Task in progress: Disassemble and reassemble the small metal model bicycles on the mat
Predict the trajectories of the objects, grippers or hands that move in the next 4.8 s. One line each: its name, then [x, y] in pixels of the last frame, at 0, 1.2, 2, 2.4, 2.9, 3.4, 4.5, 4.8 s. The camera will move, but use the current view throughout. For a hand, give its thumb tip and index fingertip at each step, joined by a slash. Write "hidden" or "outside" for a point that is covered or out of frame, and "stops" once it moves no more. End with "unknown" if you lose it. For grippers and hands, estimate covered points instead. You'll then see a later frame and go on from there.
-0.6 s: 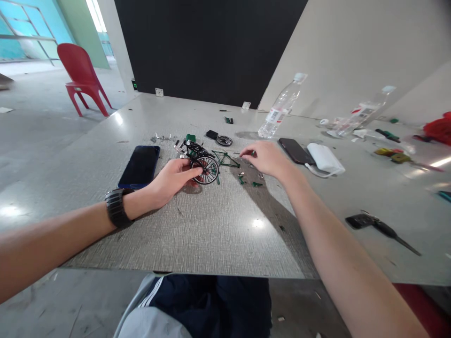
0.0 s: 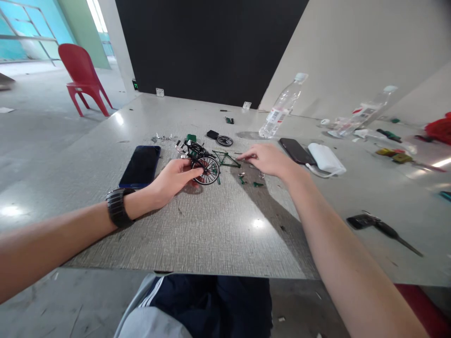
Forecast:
thin silver metal part: [237, 155] [240, 155] [245, 153] [223, 144] [216, 152] hidden hidden hidden
right hand: [248, 159]/[236, 160] [246, 155]/[244, 157] [247, 148]/[243, 149] [223, 144]/[220, 141] [213, 151]/[207, 144] [206, 157]/[203, 152] stops

